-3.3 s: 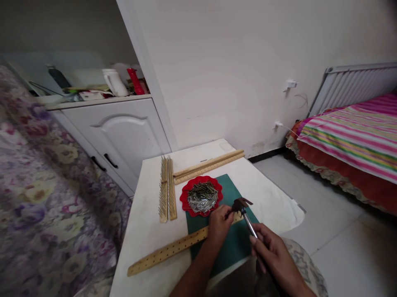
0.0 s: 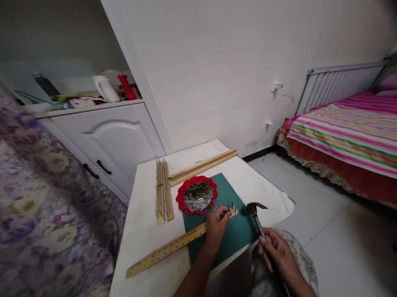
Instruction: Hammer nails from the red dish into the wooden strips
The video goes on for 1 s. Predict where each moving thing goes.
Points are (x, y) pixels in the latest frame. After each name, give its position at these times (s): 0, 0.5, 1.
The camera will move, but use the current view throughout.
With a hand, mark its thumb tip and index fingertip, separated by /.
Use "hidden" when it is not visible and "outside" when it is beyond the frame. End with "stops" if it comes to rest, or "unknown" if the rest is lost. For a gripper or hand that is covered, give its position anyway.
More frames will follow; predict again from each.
claw hammer: (261, 229) (261, 227) (244, 226)
right hand: (260, 236)/(257, 232) (262, 236)/(258, 231) (246, 236)/(241, 229)

